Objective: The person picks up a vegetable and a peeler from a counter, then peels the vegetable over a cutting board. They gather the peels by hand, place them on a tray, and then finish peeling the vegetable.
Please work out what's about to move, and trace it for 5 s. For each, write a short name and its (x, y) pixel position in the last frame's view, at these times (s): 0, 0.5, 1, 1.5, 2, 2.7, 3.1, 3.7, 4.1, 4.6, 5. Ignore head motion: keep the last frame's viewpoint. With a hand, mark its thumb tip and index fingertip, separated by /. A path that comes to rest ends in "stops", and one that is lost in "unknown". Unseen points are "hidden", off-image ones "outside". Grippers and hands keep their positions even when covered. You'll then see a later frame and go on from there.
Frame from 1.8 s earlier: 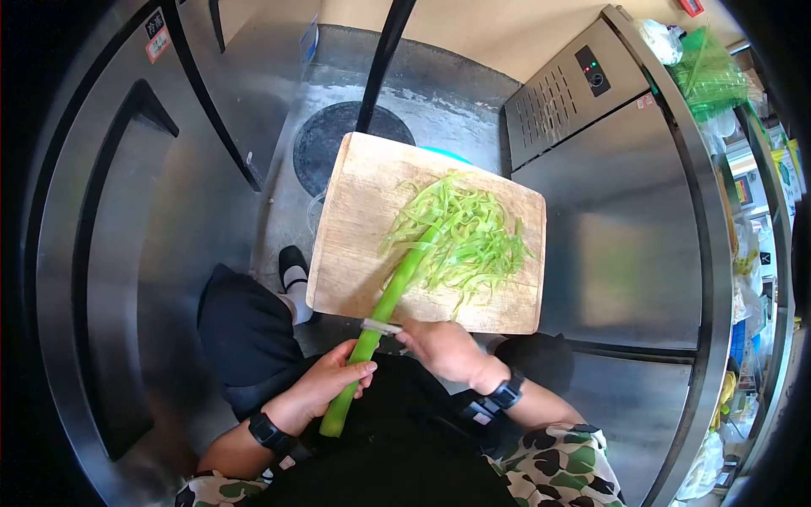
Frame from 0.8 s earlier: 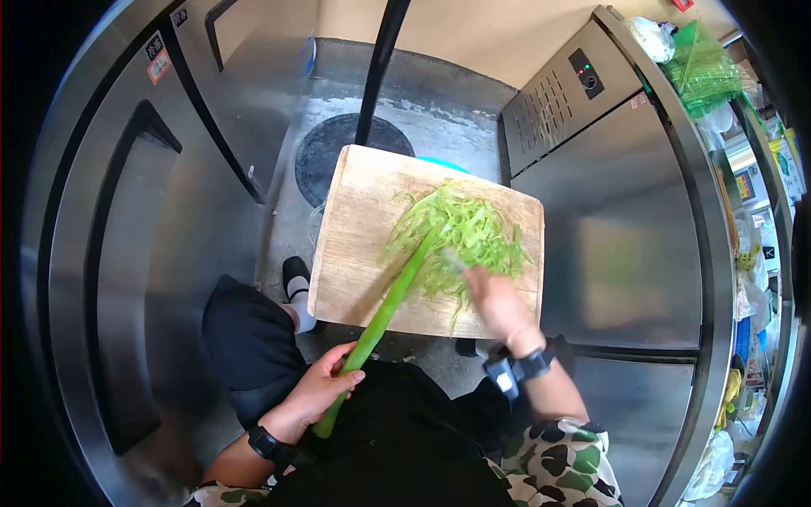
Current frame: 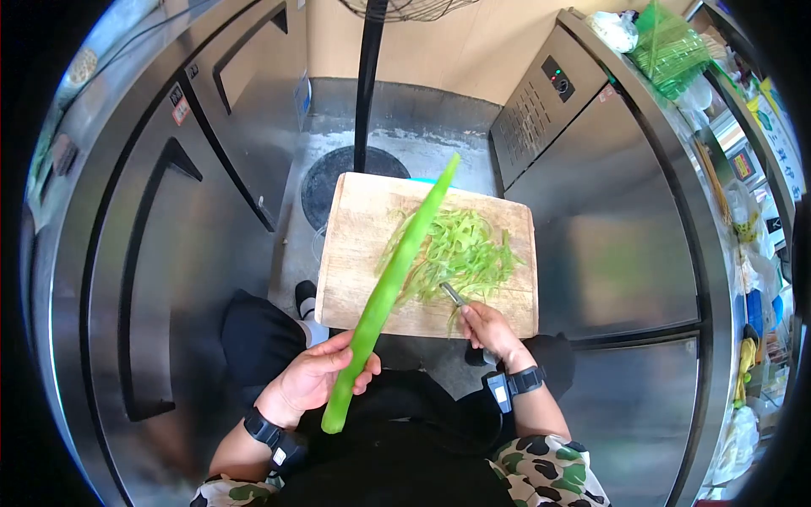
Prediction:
long green celtuce stalk: (384, 297) (439, 312) (466, 314) (460, 324) (455, 315) (352, 231) (341, 228) (333, 239) (334, 237) (336, 236) (330, 242)
metal peeler: (454, 297) (496, 318) (498, 318) (485, 365) (534, 238) (541, 284) (649, 236) (723, 196) hidden hidden hidden
bunch of green peels: (456, 255) (456, 255) (456, 255) (456, 255) (456, 255) (456, 255) (456, 255) (456, 255) (435, 251) (424, 258) (460, 280)
left hand: (348, 353)/(375, 333) (407, 402)/(419, 359) (445, 381)/(450, 345) (434, 363)/(459, 339) (424, 353)/(451, 338) (350, 252)/(352, 247) (339, 250)/(340, 251) (338, 257)/(339, 253) (340, 256)/(340, 248) (344, 252)/(344, 244) (340, 258)/(339, 248)
right hand: (465, 306)/(464, 324) (489, 331)/(487, 339) (492, 334)/(492, 339) (504, 380)/(500, 380) (535, 262)/(535, 268) (536, 311)/(537, 305) (651, 274)/(658, 260) (714, 202)/(722, 192) (474, 223)/(498, 233) (416, 260)/(419, 233) (477, 277)/(498, 261)

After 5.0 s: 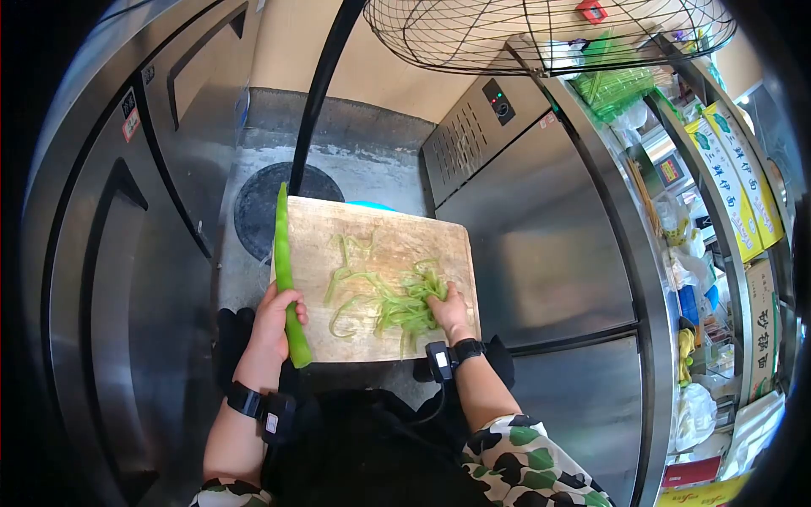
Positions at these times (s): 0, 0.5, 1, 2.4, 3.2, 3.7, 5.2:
bunch of green peels: (405, 302) (354, 283) (347, 309) (376, 321) (341, 288) (366, 331) (354, 323)
right hand: (423, 298)/(441, 282) (349, 285)/(343, 244) (350, 337)/(342, 299) (387, 337)/(379, 305) (350, 294)/(334, 254) (385, 351)/(364, 324) (370, 327)/(361, 309)

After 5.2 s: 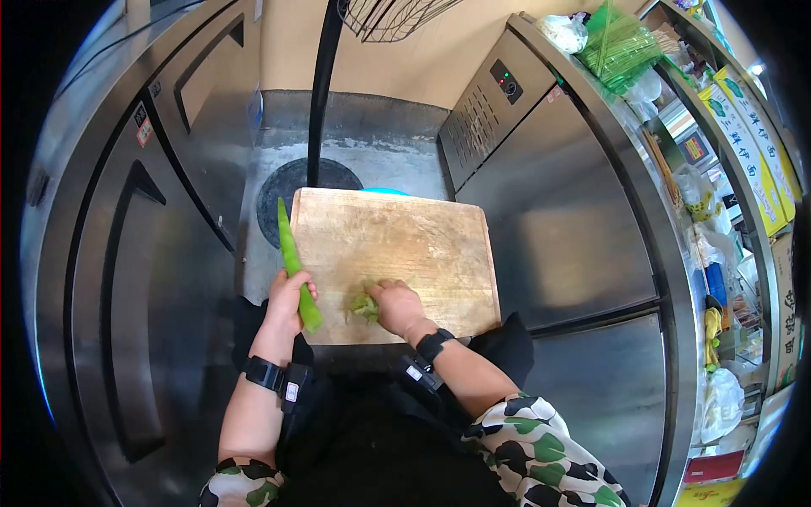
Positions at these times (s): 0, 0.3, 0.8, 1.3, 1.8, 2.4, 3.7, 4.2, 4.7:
long green celtuce stalk: (294, 266) (304, 261) (353, 260) (366, 269) stops
bunch of green peels: (369, 304) (424, 295) (438, 288) (407, 320) (355, 350) outside hidden hidden hidden
left hand: (310, 275)/(304, 269) (327, 288)/(314, 267) (363, 293)/(347, 266) (418, 308)/(412, 291) (357, 363)/(368, 324) outside (293, 505)/(291, 493) (286, 483)/(282, 476) (289, 480)/(286, 477)
right hand: (383, 307)/(374, 289) (417, 298)/(413, 277) (436, 285)/(425, 269) (412, 275)/(391, 268) (436, 285)/(409, 285) (468, 268)/(446, 264) (418, 315)/(413, 306) (403, 334)/(399, 316) (411, 340)/(402, 330)

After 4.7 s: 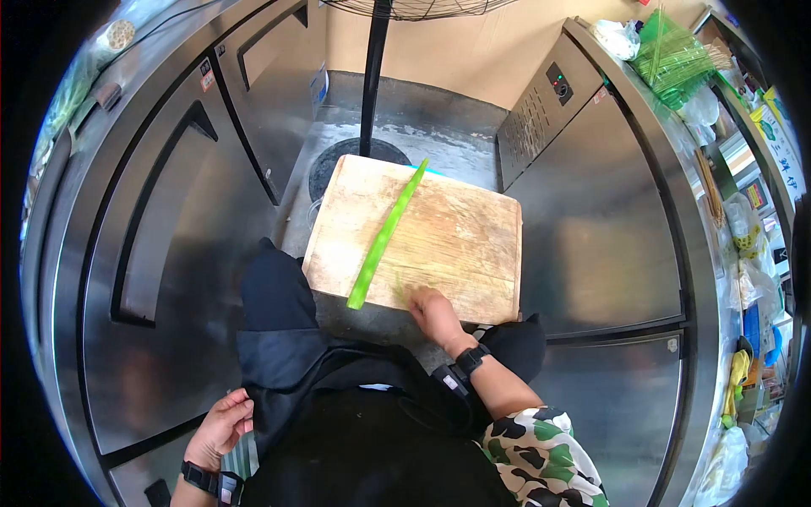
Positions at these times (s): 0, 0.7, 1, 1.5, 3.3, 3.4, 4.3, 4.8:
left hand: (250, 403)/(248, 400) (251, 405)/(249, 403) (251, 399)/(248, 401) (228, 360)/(251, 361) (247, 433)/(249, 421) (258, 462)/(264, 458) (224, 394)/(231, 380) (279, 236)/(292, 227)
right hand: (416, 311)/(409, 298) (430, 290)/(427, 281) (435, 286)/(432, 282) (381, 310)/(382, 309) (397, 311)/(396, 310) (393, 317)/(389, 316) (439, 323)/(444, 322) (445, 334)/(448, 331)

